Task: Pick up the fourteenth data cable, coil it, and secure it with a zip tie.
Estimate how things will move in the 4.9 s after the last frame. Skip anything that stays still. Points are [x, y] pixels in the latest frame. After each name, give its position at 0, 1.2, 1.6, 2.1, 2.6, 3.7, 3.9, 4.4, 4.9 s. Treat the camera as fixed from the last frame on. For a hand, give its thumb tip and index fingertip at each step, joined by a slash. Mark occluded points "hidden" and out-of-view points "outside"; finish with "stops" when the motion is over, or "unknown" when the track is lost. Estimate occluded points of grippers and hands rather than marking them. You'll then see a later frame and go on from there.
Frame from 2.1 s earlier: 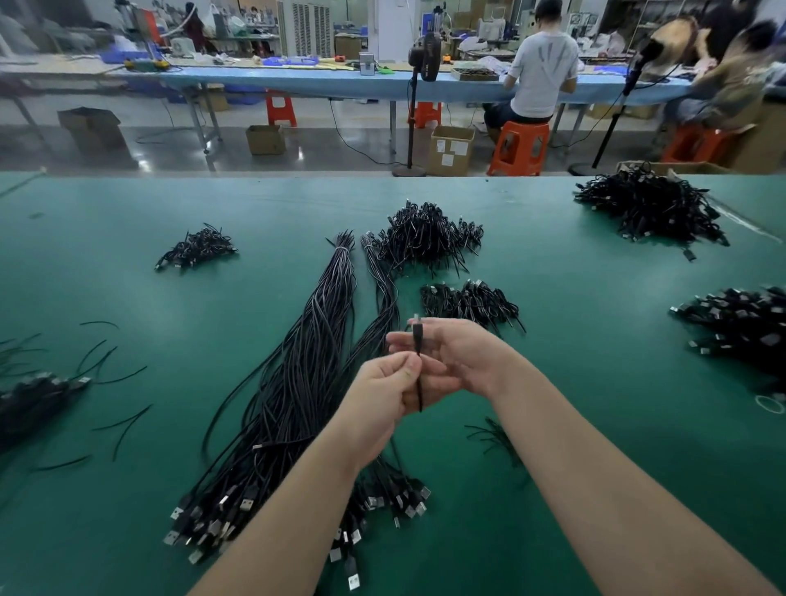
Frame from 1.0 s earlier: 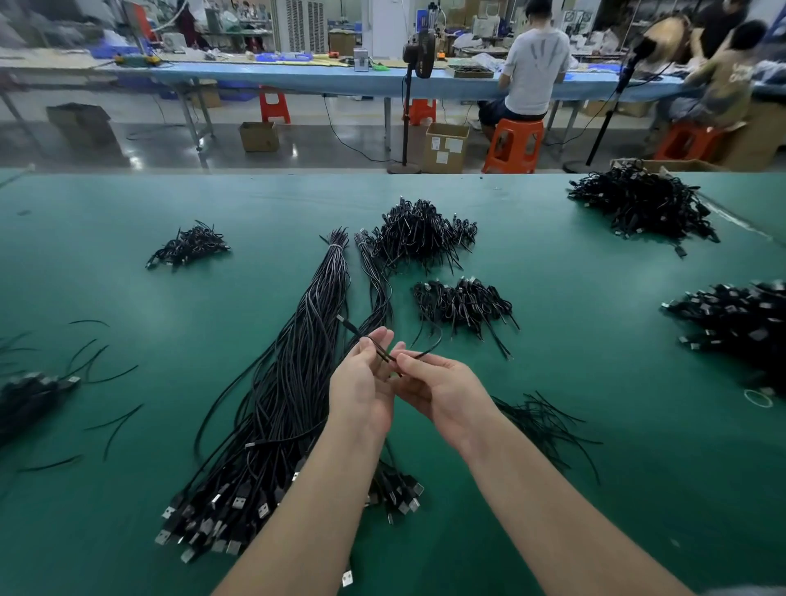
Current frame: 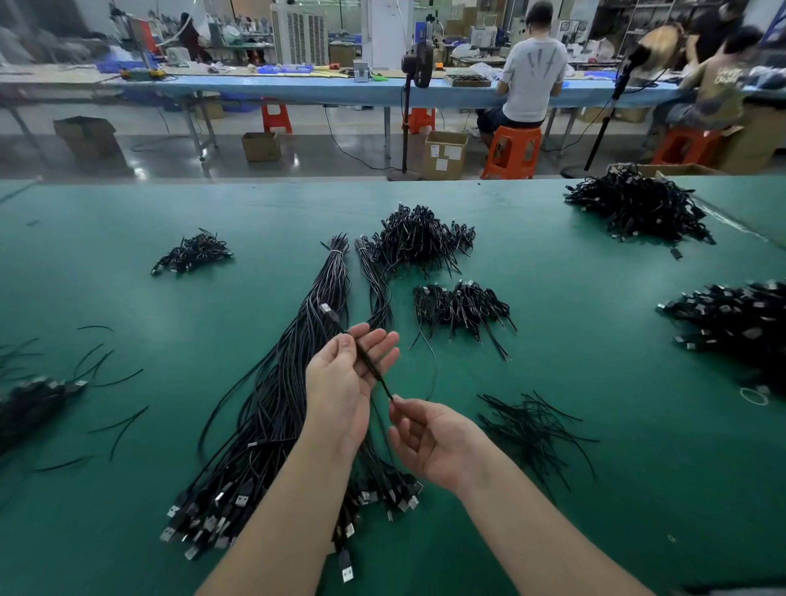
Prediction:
black USB data cable: [367, 361] [399, 403] [418, 402] [391, 390] [384, 370] [389, 353] [388, 362] [411, 389] [405, 393]
left hand: [344, 337]/[368, 332] [398, 397]/[414, 387] [417, 397]/[431, 383] [380, 378]/[400, 372] [364, 339]/[384, 337] [385, 331]/[411, 331] [389, 344]/[415, 350] [404, 385]/[432, 398] [401, 389]/[426, 387]
right hand: [386, 404]/[388, 412] [418, 336]/[414, 346] [428, 324]/[424, 334] [406, 356]/[397, 370] [403, 400]/[391, 409] [403, 408]/[405, 431] [405, 394]/[429, 415] [419, 372]/[420, 393] [430, 352]/[447, 382]

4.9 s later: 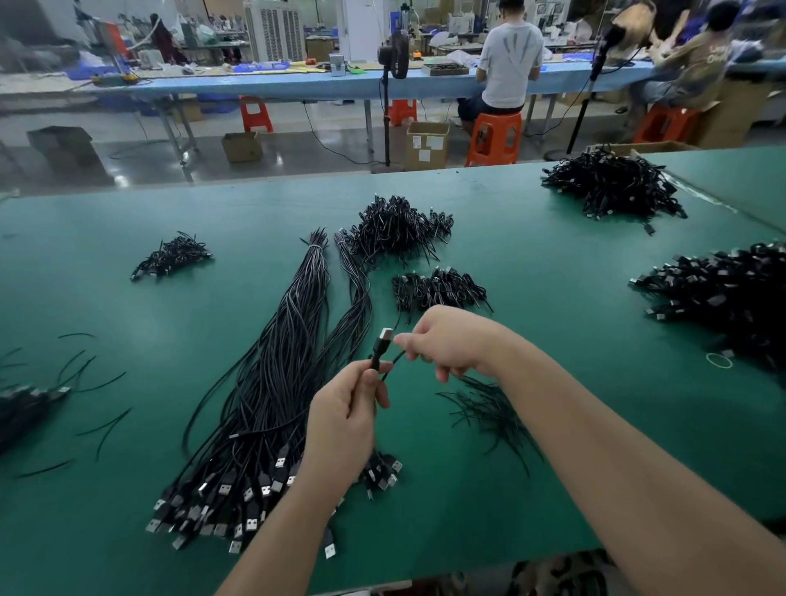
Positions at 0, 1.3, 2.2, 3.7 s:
black USB data cable: [373, 375] [368, 377] [387, 383] [379, 383]
left hand: [368, 370]/[392, 367] [368, 348]/[371, 338] [393, 373]/[405, 363] [395, 376]/[371, 399]
right hand: [397, 335]/[414, 362] [379, 406]/[373, 417] [378, 408]/[376, 406] [388, 395]/[385, 419]

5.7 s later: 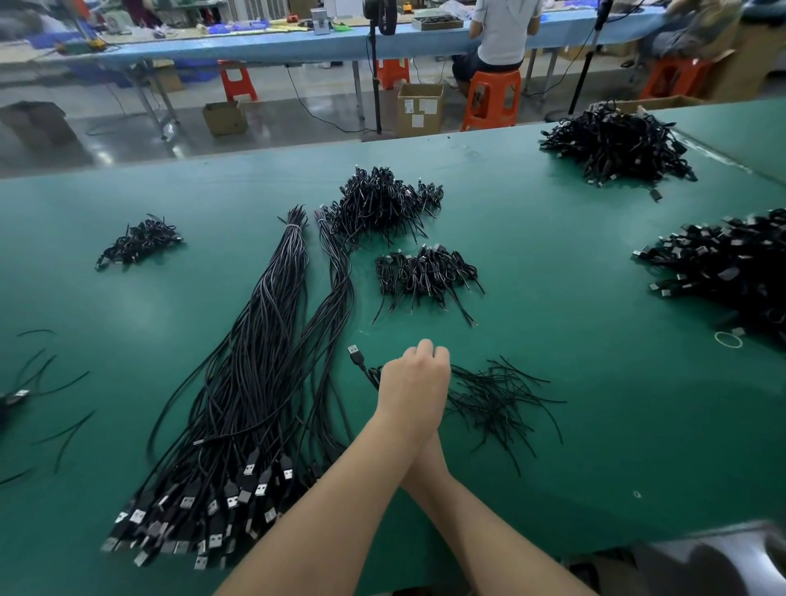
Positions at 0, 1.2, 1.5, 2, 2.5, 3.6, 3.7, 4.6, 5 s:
black USB data cable: [383, 381] [381, 389] [376, 389] [371, 399] [375, 400] [374, 402] [376, 403] [357, 418] [361, 427]
short black tie: hidden [395, 391] [394, 390] [389, 391] [384, 392] [382, 392] [382, 391] [359, 410] hidden
left hand: [417, 382]/[434, 374] [373, 395]/[382, 399] [386, 389]/[379, 407] [377, 391]/[361, 421] [343, 419]/[371, 385] [372, 400]/[379, 400] [375, 399]/[379, 402] [346, 408]/[357, 401] [357, 402]/[354, 407]
right hand: [376, 432]/[381, 439] [382, 399]/[382, 425] [381, 405]/[374, 419] [379, 405]/[365, 402] [377, 402]/[370, 419] [381, 407]/[375, 422] [374, 412]/[375, 423] [361, 424]/[371, 435] [360, 427]/[369, 441]

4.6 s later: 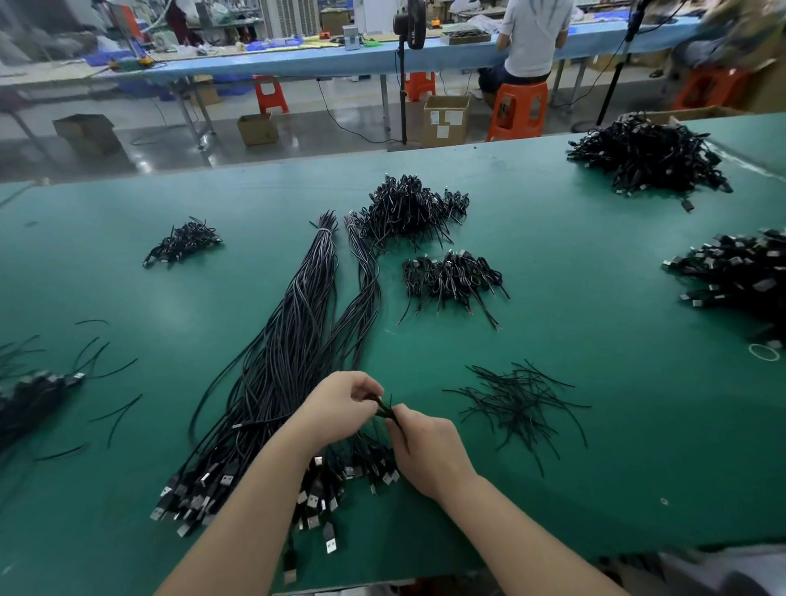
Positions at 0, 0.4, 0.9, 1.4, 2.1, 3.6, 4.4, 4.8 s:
black USB data cable: [384, 410] [388, 419] [393, 419] [401, 413] [405, 366] [412, 363] [403, 358] [398, 357]
short black tie: [387, 403] hidden hidden hidden [398, 361] [407, 360] [399, 357] [395, 356]
left hand: [374, 400]/[385, 394] [385, 395]/[382, 401] [389, 394]/[382, 402] [391, 393]/[388, 391] [394, 353]/[397, 365] [399, 358]/[400, 363] [393, 355]/[395, 359] [379, 356]/[386, 359]
right hand: [389, 417]/[397, 428] [387, 419]/[395, 434] [391, 417]/[400, 436] [390, 412]/[386, 413] [400, 353]/[402, 336] [406, 356]/[413, 359] [407, 361]/[397, 351] [399, 356]/[392, 358]

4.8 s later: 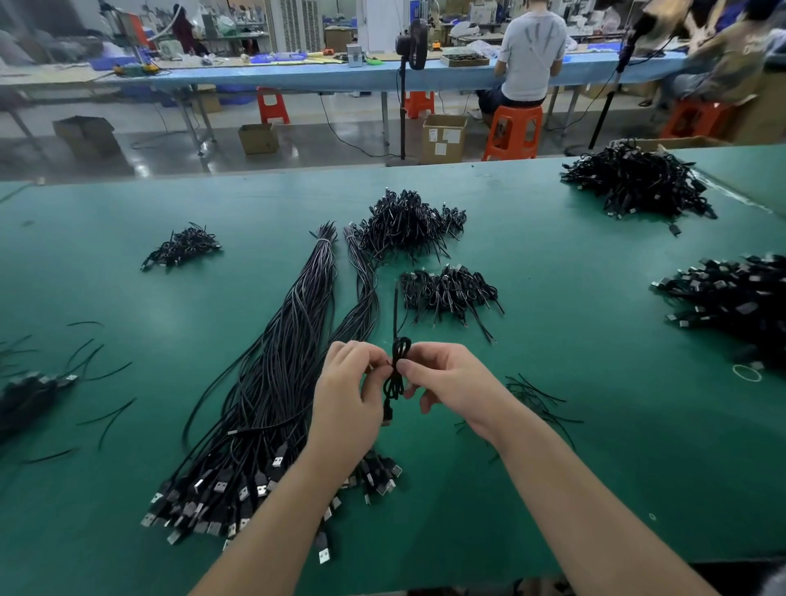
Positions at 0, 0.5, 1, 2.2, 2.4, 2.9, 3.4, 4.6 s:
black USB data cable: [397, 367] [400, 381] [402, 365] [406, 387] [416, 388] [402, 372] [401, 375] [409, 371]
left hand: [378, 366]/[385, 369] [381, 376]/[385, 380] [392, 369]/[392, 377] [386, 373]/[391, 381] [388, 371]/[395, 378] [389, 369]/[393, 373] [386, 369]/[392, 375] [390, 372]/[397, 379]
right hand: [398, 366]/[391, 368] [405, 371]/[390, 353] [399, 367]/[394, 365] [400, 372]/[397, 374] [407, 372]/[399, 367] [403, 374]/[397, 384] [411, 378]/[398, 351] [410, 372]/[400, 376]

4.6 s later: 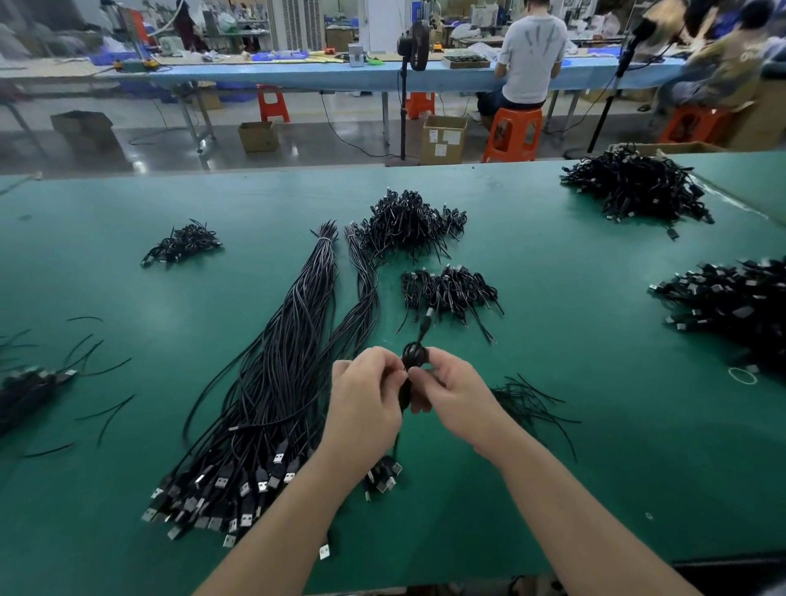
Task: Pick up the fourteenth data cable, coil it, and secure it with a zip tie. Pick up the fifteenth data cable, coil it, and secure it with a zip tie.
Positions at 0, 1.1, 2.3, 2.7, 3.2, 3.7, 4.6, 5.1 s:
black USB data cable: [411, 369] [390, 306] [407, 289] stops
black USB data cable: hidden hidden hidden hidden hidden [350, 411] [395, 331] [400, 324]
left hand: [393, 370]/[400, 377] [379, 304]/[381, 307] [358, 292]/[361, 290] [324, 382]/[315, 353] [340, 410]/[317, 355] [347, 414]/[318, 355] [350, 357]/[329, 320] [375, 370]/[369, 392]
right hand: [412, 370]/[402, 374] [395, 407]/[399, 387] [403, 409]/[401, 394] [400, 409]/[402, 411] [359, 415]/[335, 392] [353, 409]/[348, 402] [379, 323]/[375, 326] [485, 235]/[436, 262]

